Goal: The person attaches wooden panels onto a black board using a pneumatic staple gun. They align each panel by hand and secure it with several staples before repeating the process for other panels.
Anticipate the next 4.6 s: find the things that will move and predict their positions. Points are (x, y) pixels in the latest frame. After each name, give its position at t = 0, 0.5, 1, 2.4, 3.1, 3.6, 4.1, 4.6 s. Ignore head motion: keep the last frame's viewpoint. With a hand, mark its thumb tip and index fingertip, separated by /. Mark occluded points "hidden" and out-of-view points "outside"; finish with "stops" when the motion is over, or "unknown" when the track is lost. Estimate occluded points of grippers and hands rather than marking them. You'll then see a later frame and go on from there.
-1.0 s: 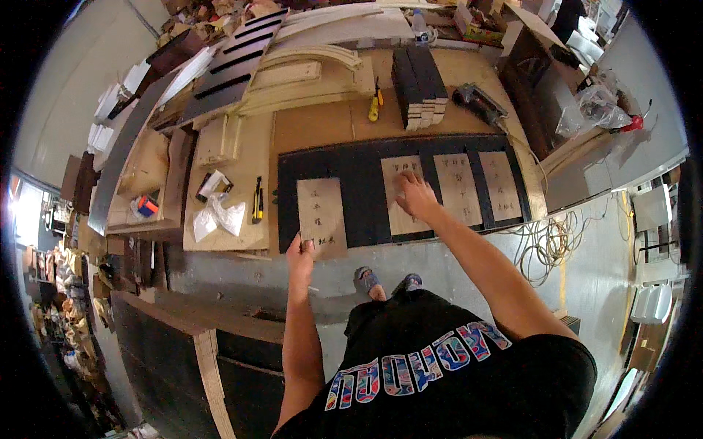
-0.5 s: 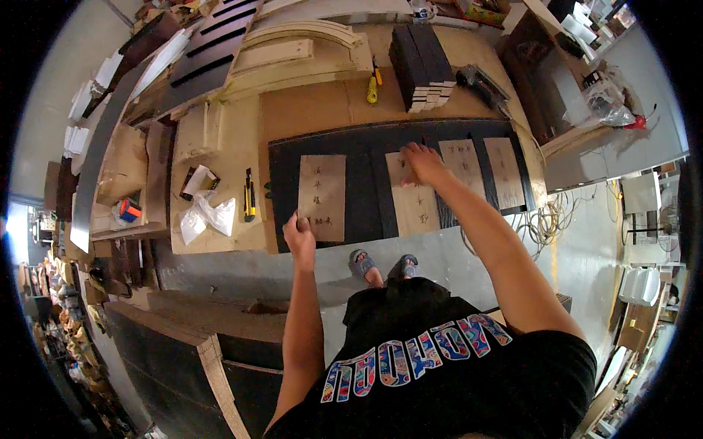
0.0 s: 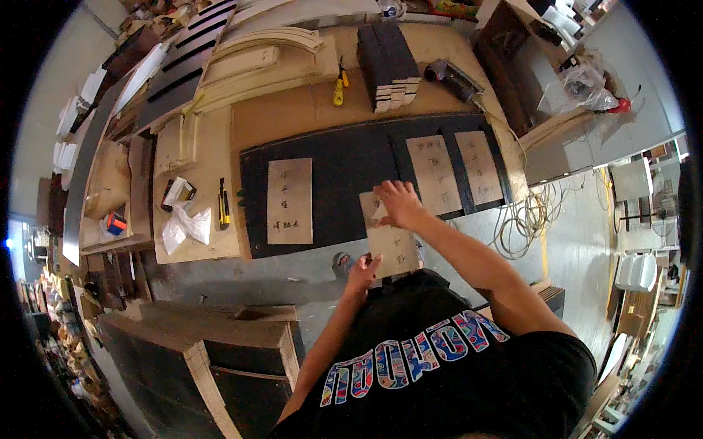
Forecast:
wooden panel with handwriting: (389, 233) (386, 280) (335, 208) (332, 182) hidden hidden hidden hidden
wooden panel with handwriting: (434, 175) (422, 178) (425, 197) (372, 220) (336, 199) stops
wooden panel with handwriting: (479, 168) (479, 168) (479, 168) (472, 169) (475, 187) (470, 217) (501, 222) (367, 192)
left hand: (379, 258)/(378, 257) (372, 292)/(369, 287) (314, 211)/(304, 207) (369, 245)/(355, 235) (330, 220)/(317, 217) (472, 247)/(460, 246) (490, 259)/(484, 247) (284, 201)/(254, 201)
right hand: (380, 222)/(377, 188) (408, 156)/(410, 136) (411, 177)/(414, 155) (449, 140)/(448, 129) (451, 157)/(451, 145) (465, 194)/(466, 182) (510, 216)/(533, 195) (374, 191)/(387, 178)

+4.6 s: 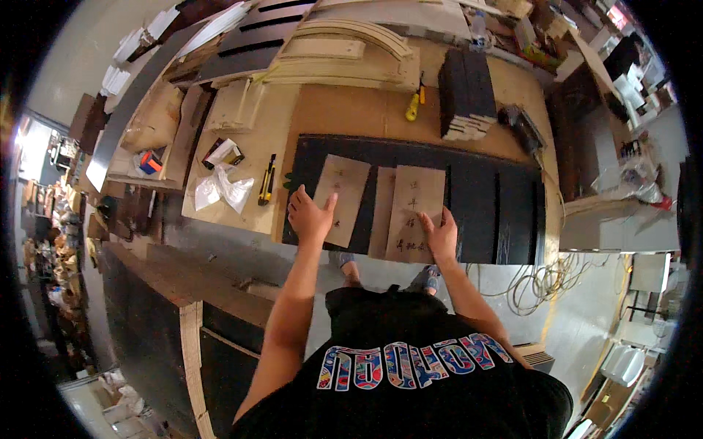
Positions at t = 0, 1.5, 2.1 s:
wooden panel with handwriting: (342, 200) (354, 147) (336, 99)
wooden panel with handwriting: (416, 214) (354, 150) (335, 101)
left hand: (333, 195)/(303, 185) (356, 143)/(343, 143) (344, 99)/(348, 104)
right hand: (422, 214)/(436, 205) (411, 170)/(417, 165) (473, 286)/(478, 284)

